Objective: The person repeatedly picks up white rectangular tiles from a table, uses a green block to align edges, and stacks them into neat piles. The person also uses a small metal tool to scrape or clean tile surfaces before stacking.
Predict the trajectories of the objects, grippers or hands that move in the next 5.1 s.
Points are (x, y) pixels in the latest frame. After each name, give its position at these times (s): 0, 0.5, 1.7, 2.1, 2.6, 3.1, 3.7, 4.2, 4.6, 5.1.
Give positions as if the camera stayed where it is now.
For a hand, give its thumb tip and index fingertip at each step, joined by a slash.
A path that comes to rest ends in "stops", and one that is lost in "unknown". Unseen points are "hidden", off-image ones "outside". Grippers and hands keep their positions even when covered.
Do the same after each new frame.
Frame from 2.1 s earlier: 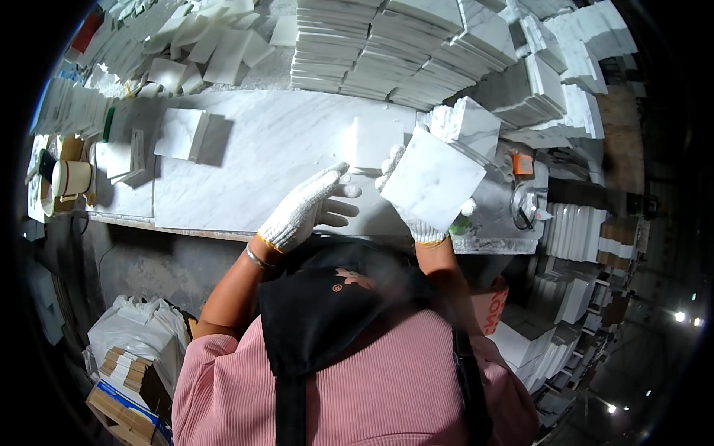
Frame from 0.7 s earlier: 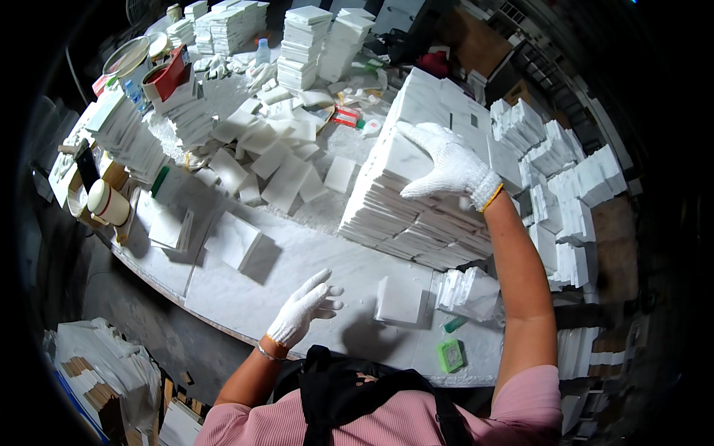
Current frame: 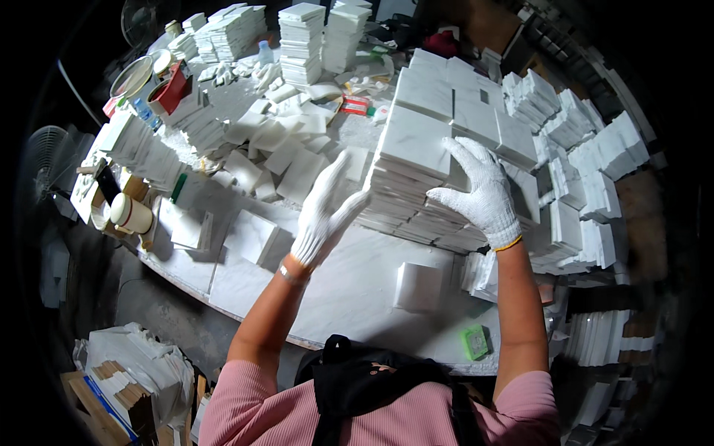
left hand: (364, 199)/(344, 157) (385, 167)/(378, 135) (342, 254)/(344, 243) (372, 320)/(374, 301) (405, 347)/(411, 319) (422, 339)/(444, 331) (410, 348)/(404, 325) (378, 303)/(372, 280) (412, 273)/(416, 248) (454, 266)/(445, 249)
right hand: (435, 193)/(450, 141) (429, 186)/(446, 146) (406, 315)/(413, 290) (399, 349)/(405, 335) (384, 370)/(397, 329) (450, 364)/(461, 347) (467, 381)/(470, 370) (480, 389)/(486, 384) (480, 374)/(483, 366) (508, 354)/(501, 342)

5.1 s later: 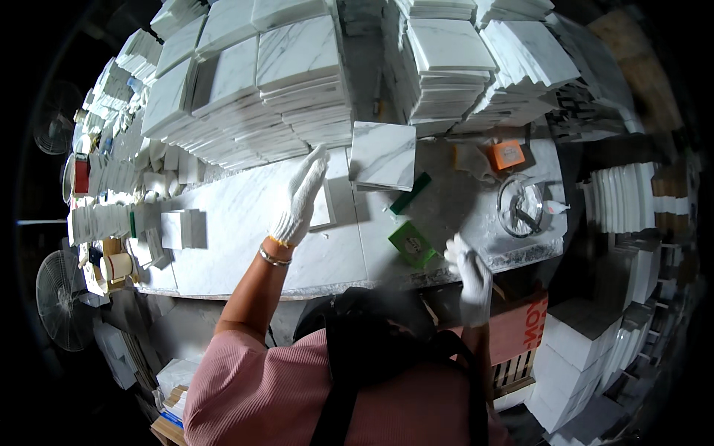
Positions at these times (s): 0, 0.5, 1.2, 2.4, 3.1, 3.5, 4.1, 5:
left hand: (319, 167)/(323, 151) (339, 134)/(360, 133) (319, 142)/(339, 139) (424, 257)/(416, 234) (510, 250)/(495, 229) (509, 264)/(499, 252) (480, 267)/(471, 266) (569, 259)/(556, 269)
right hand: (465, 253)/(458, 237) (420, 136)/(401, 138) (405, 155)/(396, 138) (527, 215)/(519, 193) (609, 195)/(599, 179) (611, 203)/(602, 193) (592, 217)/(584, 214) (599, 212)/(591, 211)

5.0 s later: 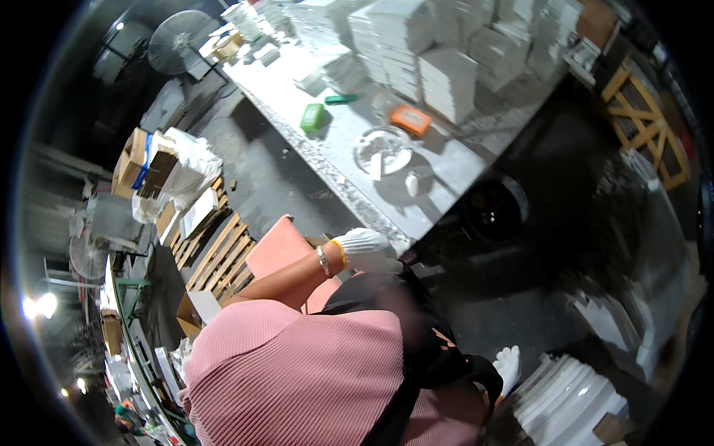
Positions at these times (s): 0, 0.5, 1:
left hand: (398, 268)/(382, 267) (486, 275)/(488, 267) (547, 288)/(544, 279)
right hand: (519, 351)/(514, 347) (515, 386)/(512, 382) (489, 391)/(482, 389)

